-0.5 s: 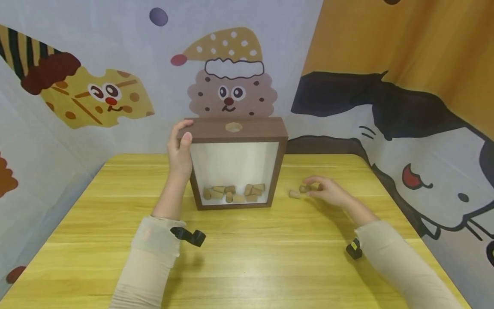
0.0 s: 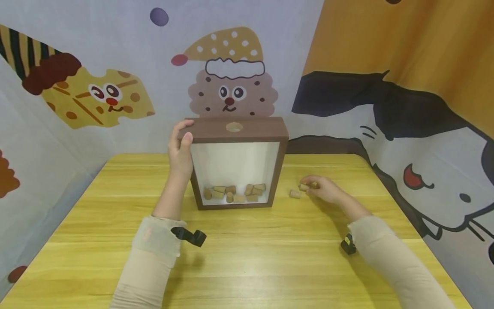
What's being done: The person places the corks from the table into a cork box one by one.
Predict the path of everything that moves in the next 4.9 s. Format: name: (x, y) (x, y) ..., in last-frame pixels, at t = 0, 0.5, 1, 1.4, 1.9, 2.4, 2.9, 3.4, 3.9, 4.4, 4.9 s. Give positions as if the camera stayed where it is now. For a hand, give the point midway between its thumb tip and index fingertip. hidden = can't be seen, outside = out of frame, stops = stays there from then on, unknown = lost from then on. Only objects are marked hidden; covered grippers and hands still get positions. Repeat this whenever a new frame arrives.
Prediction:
small tan cork: (304, 188) (308, 182) (309, 169) (309, 157) (295, 145) (269, 125) (246, 112) (238, 114) (257, 185) stops
right hand: (306, 186) (308, 180) (310, 167) (312, 159) (298, 147) (272, 124) (247, 111) (238, 112) (243, 114) (274, 140) (293, 177)

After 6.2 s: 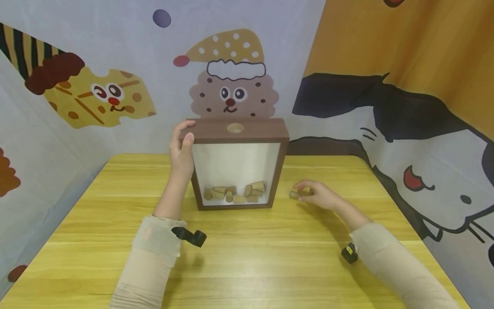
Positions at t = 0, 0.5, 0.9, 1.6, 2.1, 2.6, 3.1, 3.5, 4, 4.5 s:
small tan cork: (295, 195) (294, 195) (295, 195) (302, 179) (301, 165) (284, 146) (260, 124) (247, 113) (240, 115) (259, 176)
right hand: (298, 194) (295, 195) (295, 195) (303, 179) (305, 167) (289, 148) (264, 125) (250, 113) (241, 113) (242, 114)

